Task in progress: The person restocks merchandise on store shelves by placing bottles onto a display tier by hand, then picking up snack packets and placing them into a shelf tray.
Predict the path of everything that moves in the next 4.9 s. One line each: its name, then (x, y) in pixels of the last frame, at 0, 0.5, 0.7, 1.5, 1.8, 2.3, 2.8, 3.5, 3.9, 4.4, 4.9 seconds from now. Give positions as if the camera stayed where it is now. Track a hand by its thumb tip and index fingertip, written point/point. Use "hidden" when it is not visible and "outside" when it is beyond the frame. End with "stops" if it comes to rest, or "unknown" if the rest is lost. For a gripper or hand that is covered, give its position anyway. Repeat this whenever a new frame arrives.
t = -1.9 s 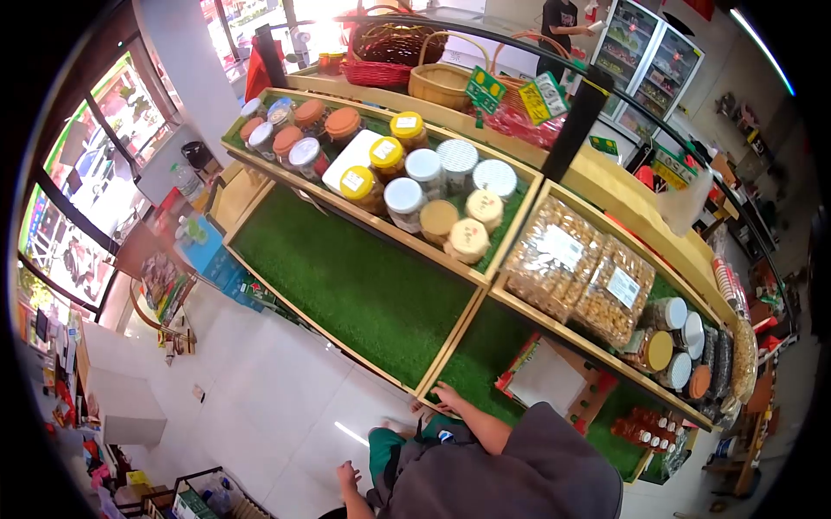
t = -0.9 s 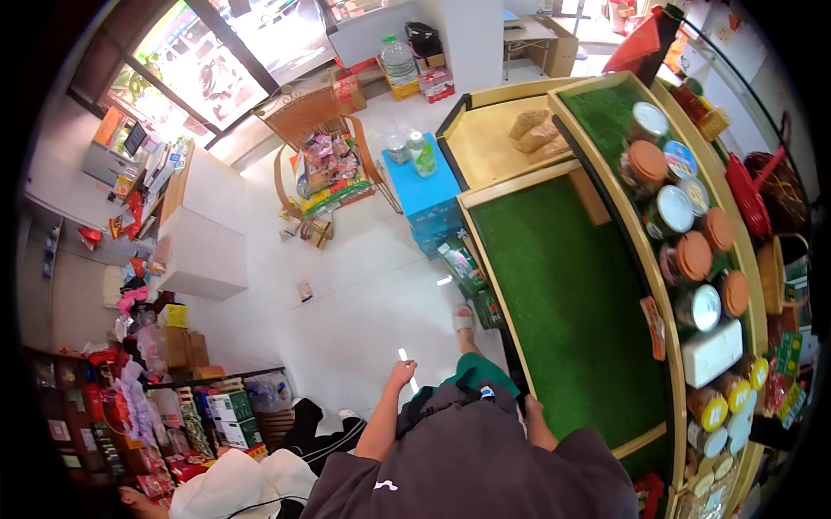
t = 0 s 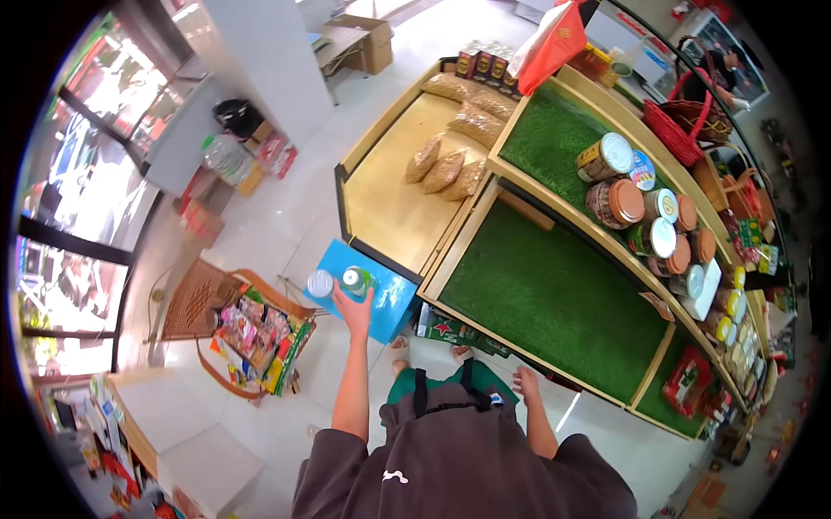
green-label drink bottle: (356, 282) (358, 283) (381, 299) (563, 444) (588, 455) (629, 447) (659, 455) (691, 437) (707, 408) (711, 393) (709, 396)
left hand: (369, 290)/(337, 280) (372, 288)/(347, 275) (398, 311)/(380, 291) (595, 445)/(595, 438) (617, 461)/(609, 448) (653, 453)/(647, 449) (678, 461)/(673, 458) (703, 436)/(698, 439) (715, 404)/(711, 407) (719, 389)/(714, 390) (716, 391)/(711, 392)
right hand: (519, 368)/(518, 368) (509, 411)/(510, 408) (521, 418)/(515, 416) (594, 452)/(591, 442) (617, 461)/(609, 456) (648, 451)/(642, 447) (673, 456)/(665, 454) (703, 439)/(694, 439) (716, 424)/(708, 422) (715, 416)/(706, 415) (714, 414)/(706, 411)

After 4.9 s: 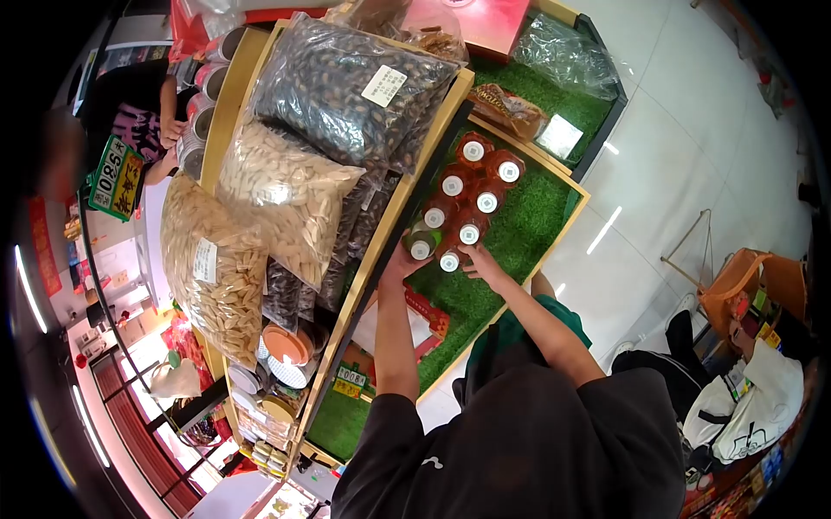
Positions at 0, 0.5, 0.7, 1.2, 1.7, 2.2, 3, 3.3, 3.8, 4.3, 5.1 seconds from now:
red cardboard tray: (408, 327) (408, 327) (408, 327) (408, 327) (389, 335) (390, 351) (378, 385) hidden hidden hidden hidden
left hand: (406, 230)/(417, 229) (412, 223)/(424, 223) (409, 223)/(420, 223) (399, 259)/(404, 253) (439, 351)/(435, 347) (452, 355)/(446, 349) (452, 462)/(455, 457) (485, 464)/(492, 458) (474, 463)/(480, 457) (420, 509)/(421, 505) (449, 502)/(451, 498)
right hand: (461, 245)/(467, 241) (459, 245)/(460, 239) (458, 245)/(460, 239) (464, 254)/(463, 244) (481, 290)/(483, 272) (455, 344)/(460, 336) (408, 420)/(411, 414) (392, 429)/(396, 424) (394, 424)/(396, 417) (384, 472)/(385, 467) (399, 500)/(399, 497)

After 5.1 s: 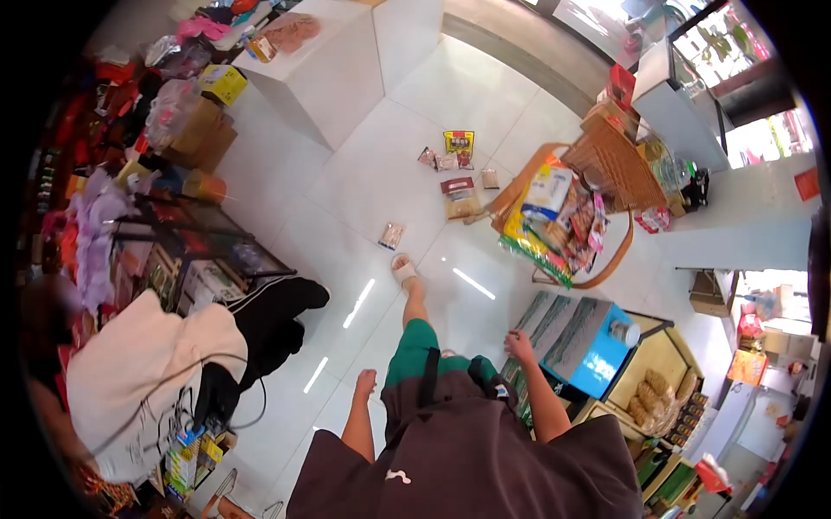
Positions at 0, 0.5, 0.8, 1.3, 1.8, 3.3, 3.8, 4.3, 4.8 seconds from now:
small beige snack packet: (391, 235) (391, 235) (391, 237) (399, 232) (412, 181) (404, 231) (389, 234) (401, 296) (395, 446)
small beige snack packet with blue edges: (447, 162) (447, 162) (447, 162) (451, 176) (427, 189) (416, 243) (411, 245) (423, 293) (398, 412)
small pink printed snack packet: (427, 157) (427, 157) (427, 157) (427, 157) (427, 157) (421, 164) (417, 197) (397, 253) (365, 445)
small tan snack packet: (490, 179) (490, 179) (490, 179) (490, 179) (490, 179) (424, 170) (419, 199) (401, 255) (370, 456)
left hand: (375, 370)/(374, 371) (393, 245)/(387, 242) (393, 241)/(381, 231) (403, 230)/(393, 228) (416, 174)/(416, 178) (410, 224)/(403, 226) (393, 221)/(384, 225) (390, 291)/(395, 298) (387, 465)/(381, 456)
right hand: (507, 336)/(508, 332) (454, 213)/(459, 210) (448, 169)/(445, 156) (444, 173)/(446, 168) (426, 174)/(427, 174) (418, 168)/(424, 166) (417, 194)/(414, 199) (398, 256)/(387, 253) (365, 461)/(366, 453)

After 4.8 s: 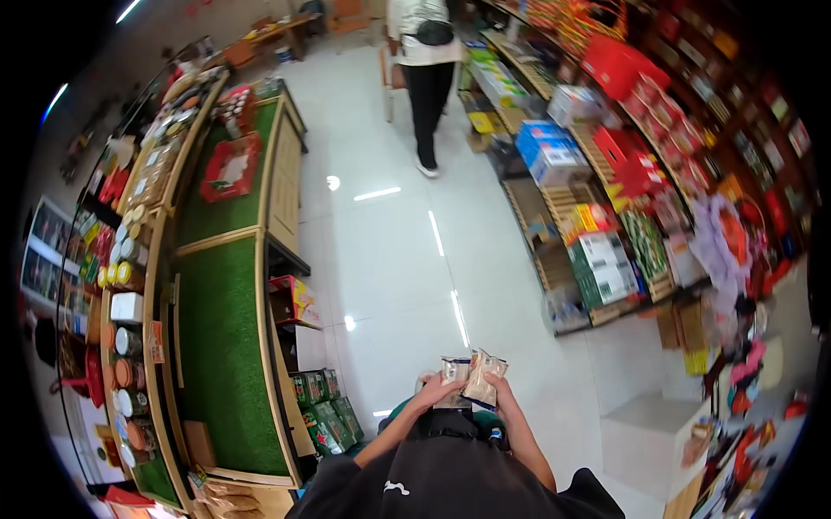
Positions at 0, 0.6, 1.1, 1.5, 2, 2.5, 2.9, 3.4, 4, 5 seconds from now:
small beige snack packet: (452, 380) (362, 239) (315, 166) (278, 137) (255, 119) (227, 122) (215, 154) (212, 176) hidden (212, 164)
small beige snack packet with blue edges: (456, 385) (373, 252) (326, 177) (289, 144) (264, 125) (237, 126) (224, 157) (223, 179) (220, 172) (219, 171)
small pink printed snack packet: (487, 375) (397, 232) (343, 161) (304, 129) (269, 119) (247, 120) (227, 146) (229, 168) (227, 176) (227, 176)
small tan snack packet: (484, 380) (395, 230) (341, 158) (303, 125) (268, 114) (246, 115) (226, 142) (229, 161) stops
left hand: (463, 383)/(462, 372) (372, 244)/(369, 248) (323, 173)/(322, 181) (287, 141)/(287, 150) (262, 127)/(258, 135) (237, 126)/(235, 135) (221, 158)/(220, 169) (217, 184)/(212, 188) (224, 173)/(218, 178) (235, 159)/(223, 164)
right hand: (487, 376)/(479, 369) (395, 223)/(389, 230) (338, 152)/(338, 160) (302, 120)/(300, 130) (266, 110)/(266, 118) (243, 113)/(244, 120) (223, 139)/(223, 146) (221, 161)/(224, 164) (228, 160)/(228, 158) (235, 152)/(230, 149)

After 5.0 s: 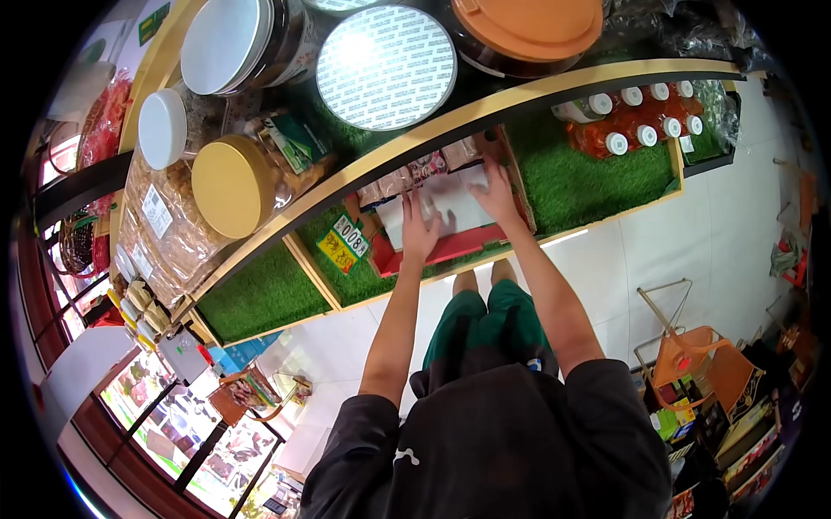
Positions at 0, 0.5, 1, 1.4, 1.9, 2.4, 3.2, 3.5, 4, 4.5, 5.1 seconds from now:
kraft paper pouch with red trim: hidden hidden hidden (302, 390) (302, 390) (302, 390) (302, 390) (302, 390) (302, 390) (303, 388) (281, 440)
left hand: (439, 215)/(416, 187) (432, 226)/(418, 209) (388, 323)/(382, 310) (328, 408)/(329, 395) (407, 409)/(413, 405) (301, 422)/(305, 419) (293, 422)/(298, 420) (279, 433)/(281, 431) (287, 421)/(288, 417) (293, 420)/(294, 418) (288, 449)/(289, 447)
right hand: (471, 186)/(484, 154) (467, 261)/(463, 233) (412, 315)/(411, 293) (334, 367)/(333, 354) (346, 335)/(354, 326) (242, 380)/(245, 376) (249, 382)/(251, 378) (247, 406)/(250, 403) (285, 418)/(288, 416) (307, 387)/(311, 381) (278, 435)/(281, 433)

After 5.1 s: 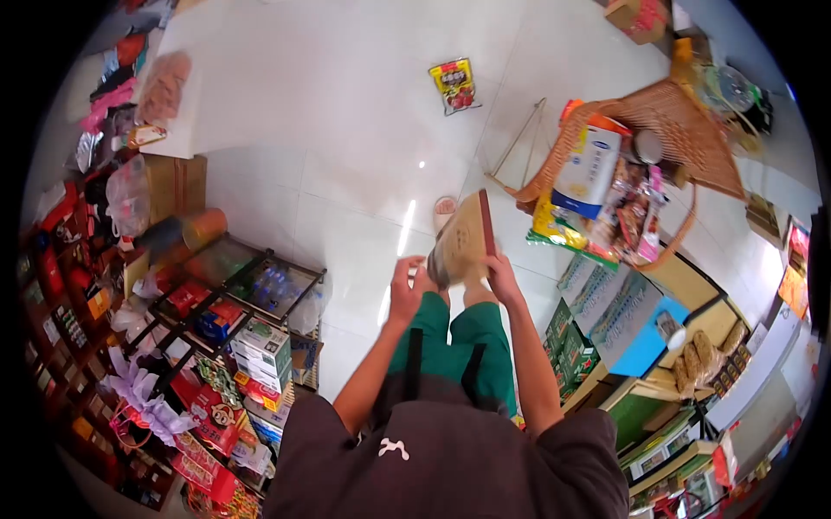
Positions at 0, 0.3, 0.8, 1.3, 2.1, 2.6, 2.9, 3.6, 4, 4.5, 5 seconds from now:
kraft paper pouch with red trim: (462, 243) (532, 355) (582, 466) (574, 483) (525, 499) (486, 515) (485, 514) (512, 493) (515, 483) stops
left hand: (423, 269)/(422, 259) (536, 345)/(531, 312) (582, 466)/(587, 448) (565, 486)/(567, 475) (525, 501)/(526, 493) (488, 515)/(487, 509) (486, 513)/(485, 508) (509, 497)/(512, 492) (510, 488)/(516, 483) (507, 495)/(513, 492) (451, 463)/(454, 457)
right hand: (484, 257)/(476, 248) (594, 369)/(578, 348) (565, 489)/(571, 469) (553, 490)/(554, 484) (513, 506)/(510, 498) outside/(475, 514) outside/(475, 515) (503, 497)/(503, 493) (502, 485)/(503, 483) (493, 493)/(494, 491) (491, 481)/(493, 477)

